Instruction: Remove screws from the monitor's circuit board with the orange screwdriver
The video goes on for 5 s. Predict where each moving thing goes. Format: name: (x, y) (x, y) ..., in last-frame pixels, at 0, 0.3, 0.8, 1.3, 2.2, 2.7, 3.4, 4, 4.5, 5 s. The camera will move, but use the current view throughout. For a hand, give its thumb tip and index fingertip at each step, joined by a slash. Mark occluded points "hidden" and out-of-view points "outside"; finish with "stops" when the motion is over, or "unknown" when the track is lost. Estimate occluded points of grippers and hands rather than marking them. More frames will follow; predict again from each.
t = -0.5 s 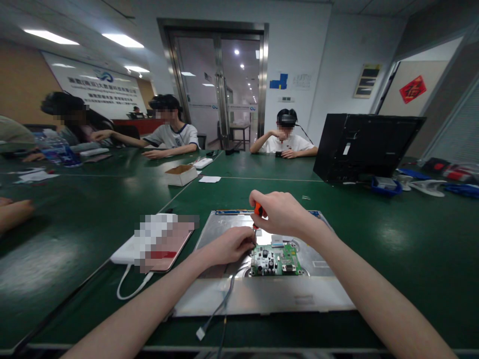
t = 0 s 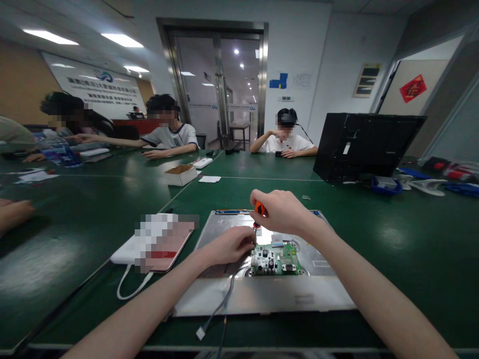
orange screwdriver: (258, 213) (260, 212) (258, 214) (258, 214) (259, 214) (258, 214) (257, 214) (258, 212) (261, 208) (264, 205)
left hand: (250, 247)/(252, 249) (250, 247)/(252, 249) (250, 247)/(252, 249) (249, 246)/(252, 249) (252, 247)/(252, 250) (253, 245)/(252, 248) (251, 247)/(252, 248) (251, 246)/(253, 249) (249, 237)/(253, 242) (246, 236)/(257, 234)
right hand: (254, 213)/(254, 206) (255, 212)/(254, 204) (251, 215)/(253, 207) (254, 217)/(252, 209) (249, 217)/(254, 209) (257, 214)/(252, 208) (251, 219)/(250, 205) (251, 215)/(250, 203) (254, 210)/(254, 197) (256, 207)/(258, 194)

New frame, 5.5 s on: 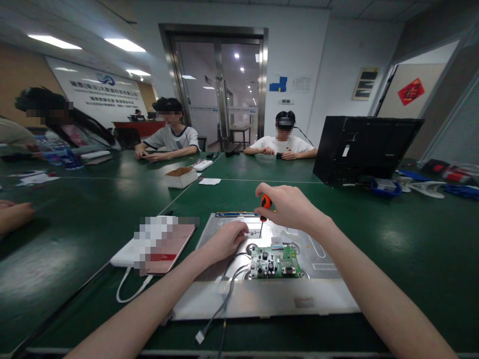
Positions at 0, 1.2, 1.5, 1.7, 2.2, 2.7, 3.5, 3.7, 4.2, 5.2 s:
orange screwdriver: (265, 207) (266, 221) (265, 225) (265, 225) (260, 232) (257, 234) stops
left hand: (243, 236)/(247, 238) (250, 283)/(254, 278) (248, 279)/(252, 277) (251, 279)/(254, 276) (255, 280)/(252, 279) (251, 279)/(252, 277) stops
right hand: (258, 210)/(258, 198) (257, 228)/(255, 214) (257, 233)/(253, 218) (258, 235)/(252, 219) (252, 241)/(246, 227) (252, 245)/(243, 232) stops

